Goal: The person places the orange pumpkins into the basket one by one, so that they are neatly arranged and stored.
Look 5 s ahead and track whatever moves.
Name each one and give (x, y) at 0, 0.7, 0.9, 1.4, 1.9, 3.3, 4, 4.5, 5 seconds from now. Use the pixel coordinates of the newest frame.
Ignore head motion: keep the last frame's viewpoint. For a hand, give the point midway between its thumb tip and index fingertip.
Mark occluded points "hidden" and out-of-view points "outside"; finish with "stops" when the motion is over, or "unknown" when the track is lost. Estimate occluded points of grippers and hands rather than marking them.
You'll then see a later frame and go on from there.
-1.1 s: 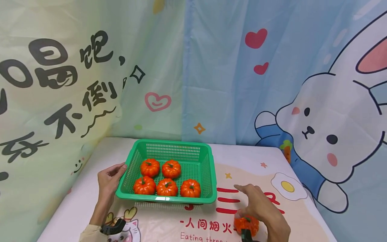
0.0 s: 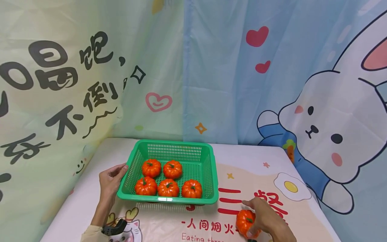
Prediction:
small orange pumpkin: (247, 222) (247, 222) (247, 222) (244, 218) (243, 208) (226, 180) (208, 171) (199, 167) (194, 165)
right hand: (246, 215) (245, 218) (245, 217) (245, 214) (244, 205) (227, 180) (210, 169) (202, 167) (197, 167)

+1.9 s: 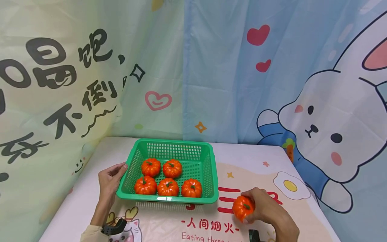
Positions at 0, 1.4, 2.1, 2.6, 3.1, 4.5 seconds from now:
small orange pumpkin: (244, 208) (227, 180) (209, 171) (200, 166) (195, 165) (194, 169)
right hand: (243, 204) (227, 179) (210, 169) (202, 167) (197, 167) (196, 170)

